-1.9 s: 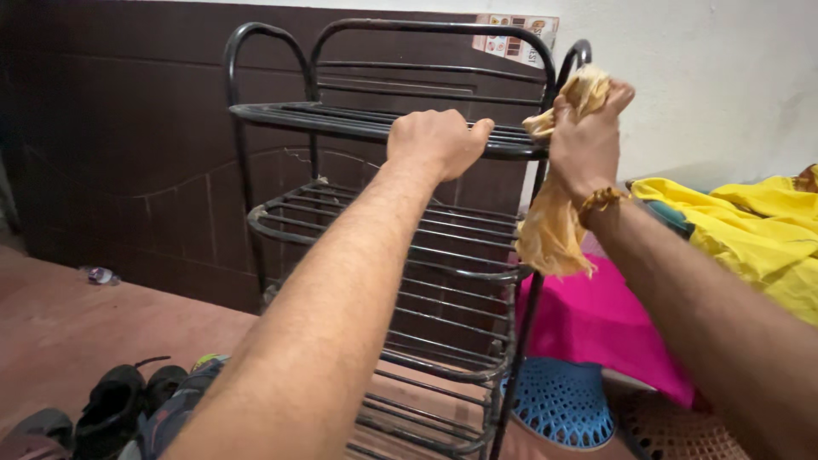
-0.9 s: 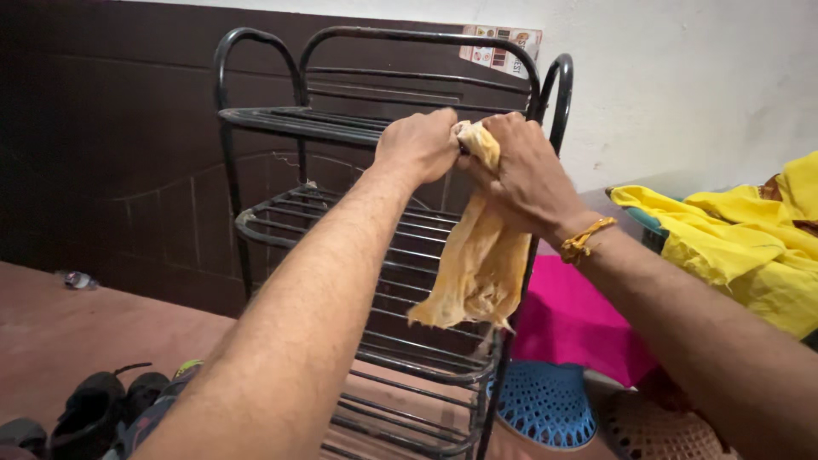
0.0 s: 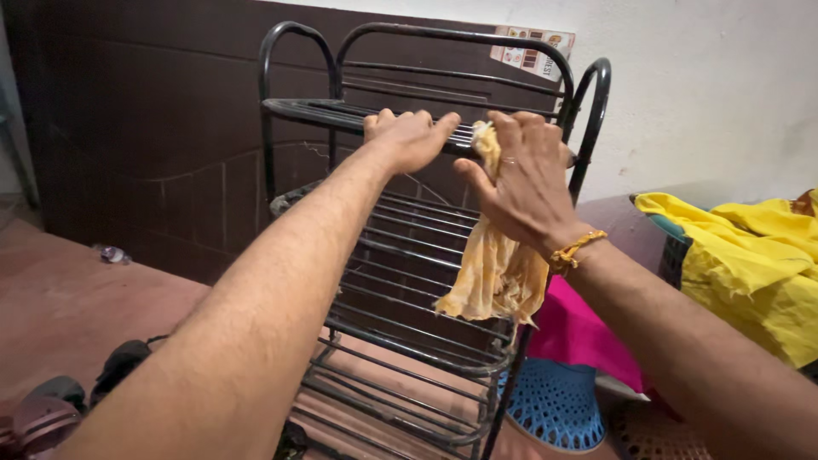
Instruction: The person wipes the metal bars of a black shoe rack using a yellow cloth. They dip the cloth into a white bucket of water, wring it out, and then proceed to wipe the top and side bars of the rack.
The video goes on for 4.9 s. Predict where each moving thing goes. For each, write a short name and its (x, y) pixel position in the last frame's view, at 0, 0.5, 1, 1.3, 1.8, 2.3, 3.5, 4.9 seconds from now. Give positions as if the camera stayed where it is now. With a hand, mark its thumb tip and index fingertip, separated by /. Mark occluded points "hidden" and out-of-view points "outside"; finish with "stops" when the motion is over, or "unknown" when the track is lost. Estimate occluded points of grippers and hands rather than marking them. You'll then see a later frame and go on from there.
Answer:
yellow cleaning cloth: (496, 249) (437, 240) (468, 240) (484, 235) (496, 233) (488, 245) (515, 156) (455, 165)
left hand: (459, 119)/(428, 127) (442, 100)/(422, 108) (464, 116)/(431, 120) (471, 121)/(432, 137) (467, 281)/(431, 233) (439, 236)/(457, 247) (491, 163)/(504, 130) (484, 172)/(462, 132)
right hand: (457, 165)/(494, 116) (426, 167)/(430, 133) (485, 169)/(482, 136) (495, 154)/(495, 131) (503, 155)/(498, 140) (499, 157)/(496, 141) (506, 185)/(507, 131) (495, 191)/(504, 173)

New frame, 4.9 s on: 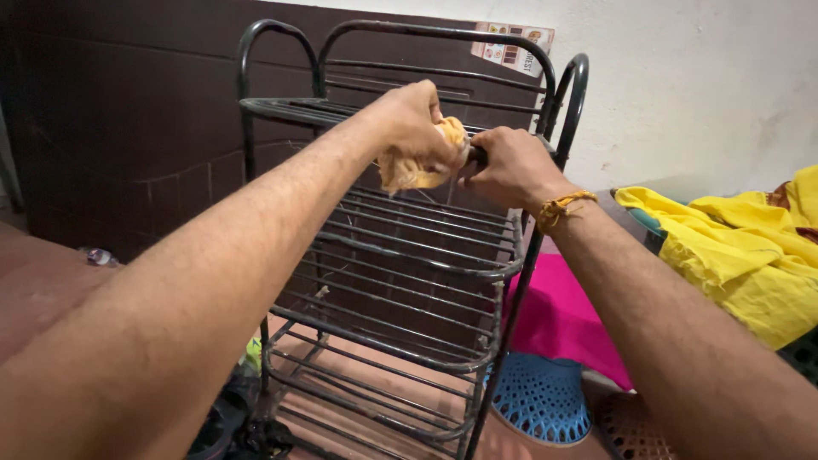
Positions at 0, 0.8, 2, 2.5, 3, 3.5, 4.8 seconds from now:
yellow cleaning cloth: (422, 156) (394, 138) (405, 140) (335, 127) (460, 149) (458, 149) (479, 157)
left hand: (449, 162)/(428, 122) (393, 158)/(394, 124) (402, 162)/(404, 127) (342, 160)/(333, 107) (447, 173)/(448, 138) (447, 166)/(450, 139) (455, 176)/(468, 136)
right hand: (463, 181)/(472, 164) (470, 181)/(476, 171) (480, 166)/(477, 164) (486, 172)/(486, 170) (479, 179)/(486, 166) (481, 167)/(477, 165) (474, 173)/(481, 170)

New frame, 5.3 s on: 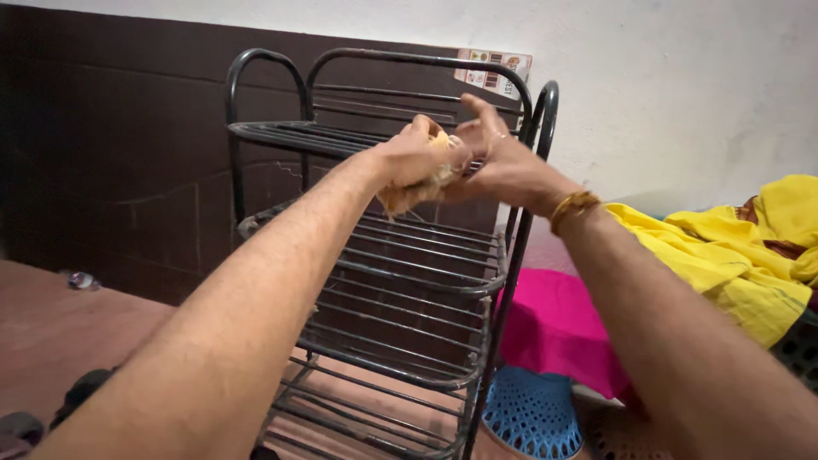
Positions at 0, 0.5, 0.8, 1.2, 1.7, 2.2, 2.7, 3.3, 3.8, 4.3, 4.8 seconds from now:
yellow cleaning cloth: (422, 176) (423, 188) (411, 189) (421, 186) (451, 181) (434, 208) (443, 200) (454, 179) (459, 207) (485, 206) (440, 213)
left hand: (464, 138)/(428, 130) (439, 80)/(428, 122) (457, 84)/(433, 102) (440, 75)/(426, 101) (464, 103)/(453, 131) (467, 159)/(461, 180) (450, 138)/(442, 137) (443, 125)/(445, 134) (466, 171)/(455, 184) (475, 175)/(456, 187) (439, 157)/(443, 164)
right hand: (442, 203)/(467, 100) (419, 188)/(447, 155) (424, 199)/(447, 161) (436, 197)/(454, 168) (472, 216)/(492, 172) (432, 211)/(436, 133) (466, 211)/(449, 163) (484, 184)/(465, 157) (499, 203)/(474, 168) (509, 218)/(506, 171) (462, 203)/(455, 165)

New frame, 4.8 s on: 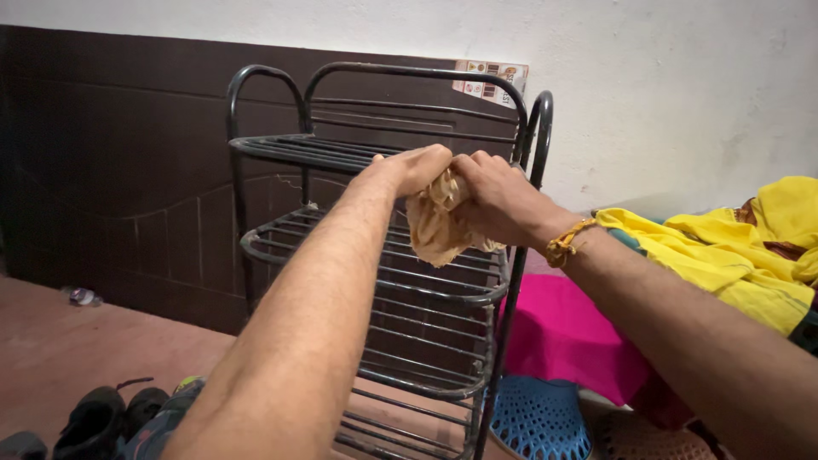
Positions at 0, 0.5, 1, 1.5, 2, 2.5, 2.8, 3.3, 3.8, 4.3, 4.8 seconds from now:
yellow cleaning cloth: (441, 220) (480, 215) (421, 223) (435, 217) (443, 230) (428, 262) (373, 250) (261, 259) (283, 290) (283, 279) (329, 292)
left hand: (439, 165)/(443, 171) (448, 179)/(447, 184) (462, 141)/(442, 157) (466, 156)/(453, 151) (458, 194)/(466, 163) (444, 196)/(450, 182) (365, 181)/(349, 159) (322, 178)/(300, 146) (285, 180)/(293, 154) (294, 189)/(296, 154) (377, 198)/(380, 171)
right hand: (463, 209)/(455, 172) (513, 223)/(496, 174) (441, 201)/(443, 182) (445, 202)/(438, 140) (471, 150)/(470, 158) (463, 167)/(460, 179) (443, 168)/(450, 187) (441, 170)/(451, 193) stops

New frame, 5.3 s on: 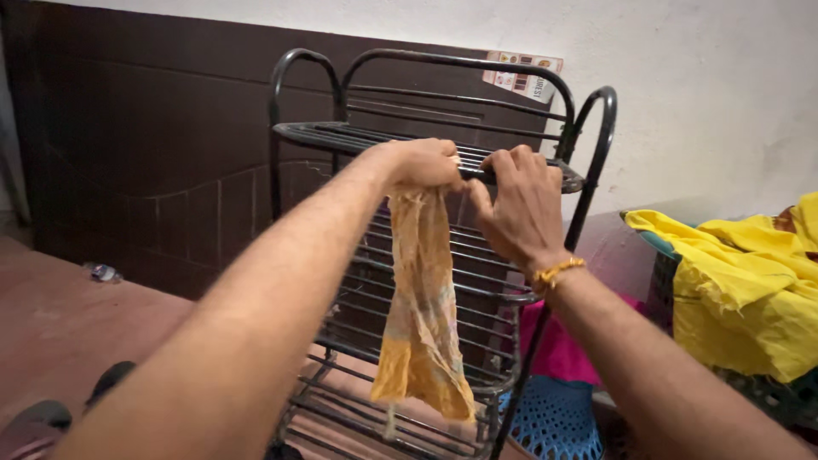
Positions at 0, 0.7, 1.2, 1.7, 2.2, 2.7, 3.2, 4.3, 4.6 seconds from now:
yellow cleaning cloth: (422, 300) (406, 293) (478, 213) (451, 223) (443, 211) (446, 218) (443, 226) (447, 229) (469, 231)
left hand: (457, 188)/(452, 173) (456, 158)/(446, 186) (468, 121)/(477, 180) (468, 145)/(469, 143) (458, 212)/(449, 145) (442, 206)/(438, 151) (425, 206)/(435, 152) (452, 222)/(443, 208) (462, 214)/(446, 198)
right hand: (473, 188)/(490, 173) (415, 286)/(431, 272) (512, 105)/(511, 103) (450, 173)/(462, 162) (456, 179)/(460, 161) (442, 195)/(462, 155) (437, 204)/(459, 163) (451, 209)/(466, 176) (469, 215)/(472, 171)

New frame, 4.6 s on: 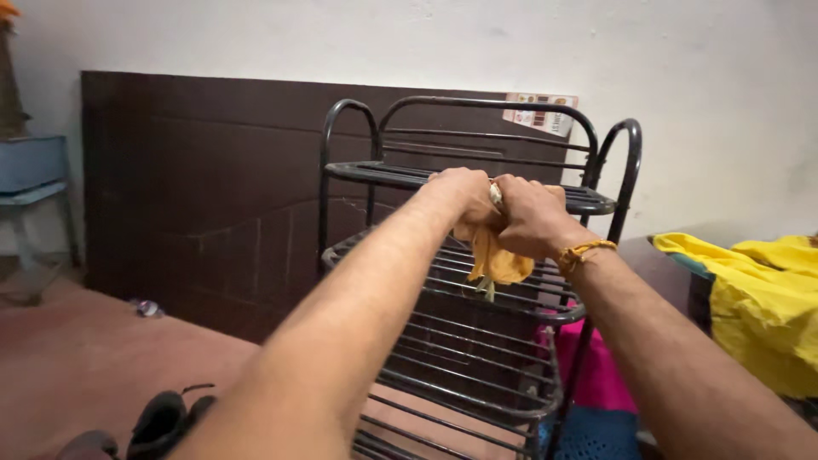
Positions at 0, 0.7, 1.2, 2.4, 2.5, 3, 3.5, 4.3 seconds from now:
yellow cleaning cloth: (496, 248) (485, 240) (481, 249) (330, 199) (326, 197) (348, 213) (390, 215) (458, 234)
left hand: (489, 232)/(473, 219) (486, 205)/(490, 179) (495, 220)/(479, 211) (337, 200)/(345, 170) (333, 197)/(344, 166) (365, 198)/(351, 163) (413, 207)/(413, 174) (466, 211)/(464, 194)
right hand: (496, 232)/(496, 193) (491, 225)/(496, 169) (485, 169)/(510, 200) (475, 177)/(496, 209) (474, 178)/(497, 214) (481, 173)/(500, 206) (489, 177)/(505, 209) (493, 183)/(504, 207)

